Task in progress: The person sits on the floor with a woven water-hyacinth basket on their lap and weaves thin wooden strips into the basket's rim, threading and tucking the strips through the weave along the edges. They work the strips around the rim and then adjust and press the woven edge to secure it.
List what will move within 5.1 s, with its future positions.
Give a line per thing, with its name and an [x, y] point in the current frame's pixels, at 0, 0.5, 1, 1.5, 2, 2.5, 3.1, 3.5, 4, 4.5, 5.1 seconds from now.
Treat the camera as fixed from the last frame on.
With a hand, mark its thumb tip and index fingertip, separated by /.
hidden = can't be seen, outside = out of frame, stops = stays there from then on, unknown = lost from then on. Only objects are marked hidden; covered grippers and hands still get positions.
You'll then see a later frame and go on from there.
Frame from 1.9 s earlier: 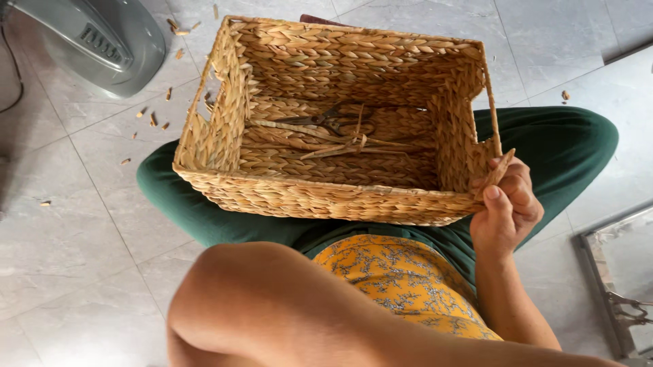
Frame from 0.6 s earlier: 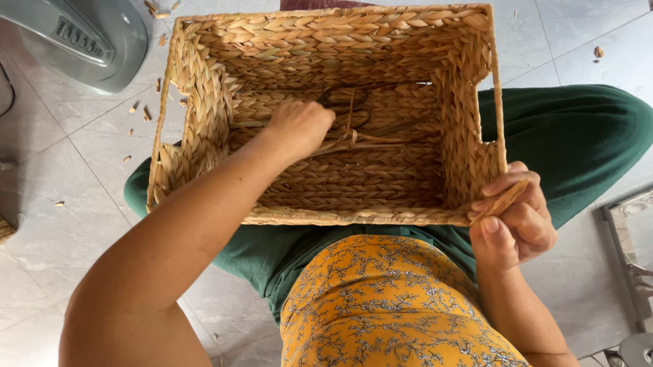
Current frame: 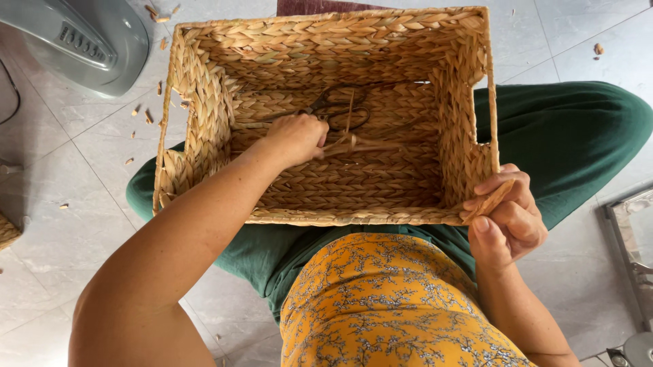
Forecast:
woven water-hyacinth basket: [329, 119] [332, 130] [338, 148] [338, 148] [338, 148] [338, 148] [338, 148] [339, 151] [337, 145] [335, 144] [332, 141]
long dried weaving strip: [359, 149] [358, 154] [332, 151] [294, 167] [150, 130] [504, 203] [486, 275] [513, 231] [490, 226] [488, 221] [503, 210]
bunch of dried strip scraps: [349, 137] [342, 140] [311, 153] [313, 105] [346, 152] stops
left hand: [327, 158]/[320, 145] [284, 147]/[280, 149] [237, 169]/[236, 162] [253, 192]/[247, 186] [31, 246]/[37, 236] [343, 242]/[351, 223] [456, 318]/[454, 307] [472, 246]/[483, 218] [471, 236]/[476, 220] [462, 227]/[476, 220] [468, 223]/[462, 219]
right hand: [475, 220]/[478, 219] [480, 214]/[482, 217] [539, 233]/[570, 207] [309, 172]/[314, 162] [352, 141]/[346, 125] [451, 241]/[434, 237] [467, 323]/[480, 308] [535, 255]/[515, 245] [516, 254]/[498, 240] [514, 246]/[499, 239] [540, 241]/[527, 223]

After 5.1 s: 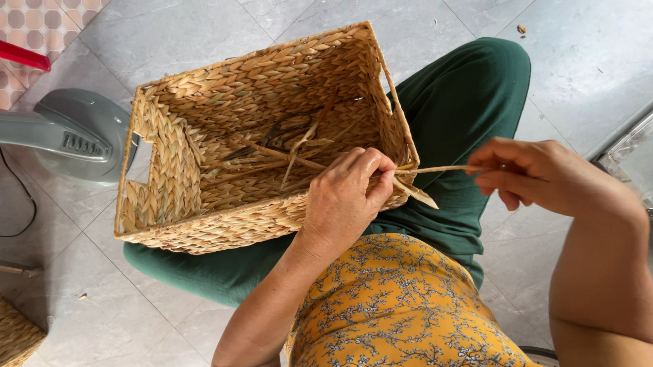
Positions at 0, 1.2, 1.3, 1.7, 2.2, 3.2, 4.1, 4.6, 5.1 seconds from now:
woven water-hyacinth basket: [267, 143] [271, 144] [274, 144] [275, 143] [272, 142] [280, 145] stops
long dried weaving strip: [454, 168] [438, 186] [486, 190] [416, 31] [404, 55] [384, 115] [372, 119] [387, 131] [380, 140]
left hand: [390, 171]/[383, 169] [392, 158]/[386, 157] [394, 155]/[389, 159] [397, 160]/[387, 163] [393, 157]/[383, 164] [393, 172]/[385, 170] [391, 174]/[379, 173] [388, 178]/[381, 171] [393, 185]/[378, 172]
right hand: [482, 179]/[469, 168] [460, 198]/[444, 195] [482, 169]/[451, 176] [414, 37]/[400, 37] [413, 23]/[407, 16] [383, 113]/[381, 114] [377, 124]/[374, 124] [386, 139]/[380, 137] [383, 148]/[376, 147]

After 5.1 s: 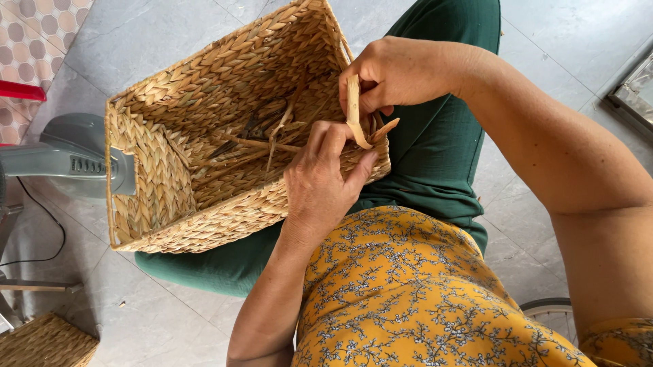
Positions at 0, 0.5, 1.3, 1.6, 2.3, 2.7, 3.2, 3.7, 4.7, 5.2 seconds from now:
long dried weaving strip: [353, 102] [330, 99] [347, 112] [336, 107] [383, 172] [415, 222] [491, 209] [481, 226] [363, 58] [352, 73]
left hand: [375, 155]/[353, 141] [365, 140]/[356, 141] [362, 152]/[341, 137] [363, 141]/[355, 137] [356, 133]/[347, 141] [360, 130]/[351, 137] [364, 148]/[364, 130] [361, 149]/[362, 129] [362, 129]/[354, 132] [365, 141]/[352, 137]
right hand: [358, 112]/[350, 112] [369, 120]/[350, 116] [359, 131]/[340, 116] [365, 133]/[348, 112] [436, 223]/[443, 227] [388, 180]/[373, 171] [422, 196]/[413, 184] [419, 202]/[411, 196] [371, 11]/[366, 26] [347, 37]/[341, 52]

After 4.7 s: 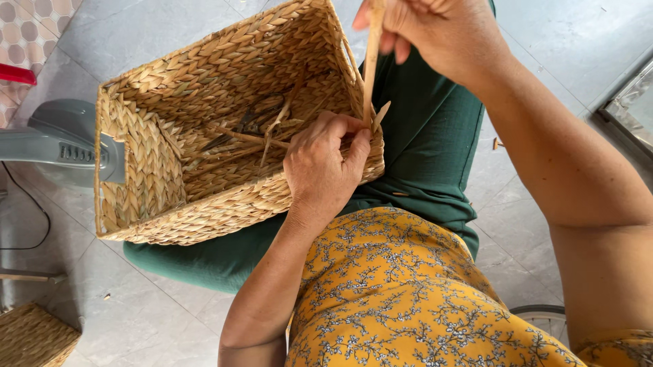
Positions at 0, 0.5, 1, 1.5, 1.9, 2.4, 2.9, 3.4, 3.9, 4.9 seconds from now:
long dried weaving strip: [372, 56] [359, 71] [347, 85] [346, 101] [459, 178] [502, 142] [407, 70] [391, 63] [367, 93] [356, 104]
left hand: [366, 131]/[358, 134] [369, 145]/[356, 140] [367, 152]/[350, 134] [366, 131]/[354, 139] [367, 131]/[355, 140] [368, 142]/[364, 133] [362, 148]/[364, 135] [365, 145]/[357, 137] [365, 148]/[350, 135] [376, 134]/[361, 136]
right hand: [384, 6]/[378, 21] [356, 32]/[348, 49] [339, 72]/[335, 84] [392, 156]/[381, 147] [492, 183]/[488, 170] [468, 147]/[447, 152] [432, 26]/[427, 38] [393, 19]/[380, 35] [339, 85]/[340, 92] [404, 116]/[400, 104]

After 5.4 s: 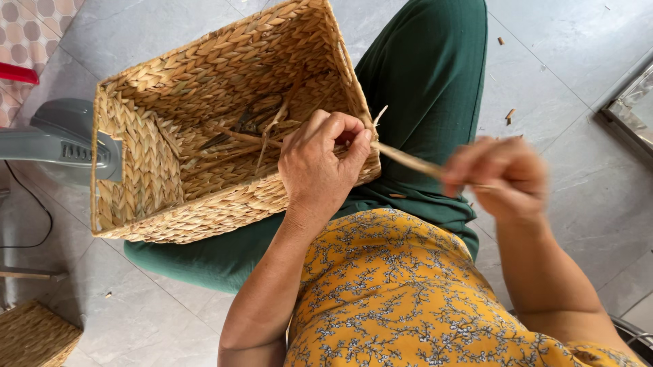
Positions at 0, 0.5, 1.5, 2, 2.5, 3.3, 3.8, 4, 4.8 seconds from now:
woven water-hyacinth basket: [235, 120] [236, 121] [230, 120] [228, 117] [228, 119] [224, 122] [228, 121] [228, 119] [221, 119]
long dried weaving strip: [428, 168] [372, 198] [458, 147] [468, 144] [367, 45] [350, 95] [341, 109] [340, 114] [271, 86]
left hand: [369, 132]/[358, 137] [364, 132]/[355, 135] [362, 145]/[355, 134] [357, 143]/[359, 128] [355, 128]/[342, 137] [361, 110]/[343, 94] [343, 115]/[332, 79] [333, 128]/[339, 98] [297, 92]/[307, 87]
right hand: [469, 177]/[466, 177] [380, 127]/[382, 114] [450, 153]/[427, 161] [457, 152]/[434, 162] [363, 80]/[356, 75] [367, 142]/[369, 138] stops

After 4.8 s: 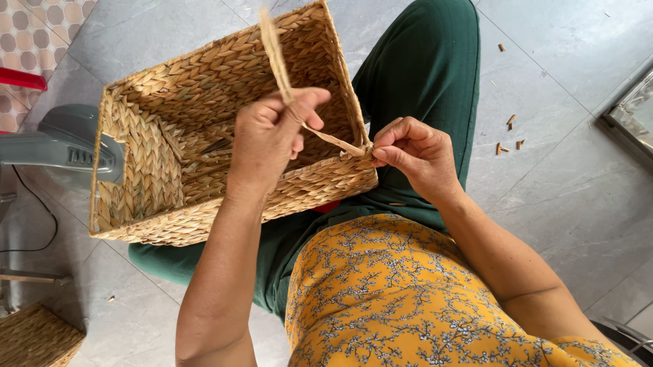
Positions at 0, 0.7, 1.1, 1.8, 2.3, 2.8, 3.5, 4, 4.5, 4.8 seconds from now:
long dried weaving strip: [286, 92] [336, 129] [344, 139] [348, 138] [354, 137] [365, 133] [403, 106] [415, 102] [380, 129] [371, 122]
left hand: [312, 98]/[322, 93] [336, 135]/[338, 131] [339, 142]/[328, 150] [341, 140]/[332, 148] [350, 136]/[344, 136] [356, 135]/[344, 141] [357, 129]/[350, 131] [359, 152]/[351, 132] [357, 144]/[357, 131] [359, 139]/[357, 132]
right hand: [381, 150]/[383, 148] [379, 148]/[382, 146] [380, 147]/[381, 146] [379, 147]/[381, 145] [379, 146]/[381, 144] [386, 139]/[383, 141] [438, 85]/[440, 86] [468, 75]/[470, 82] [398, 123]/[387, 136] [394, 119]/[371, 126]

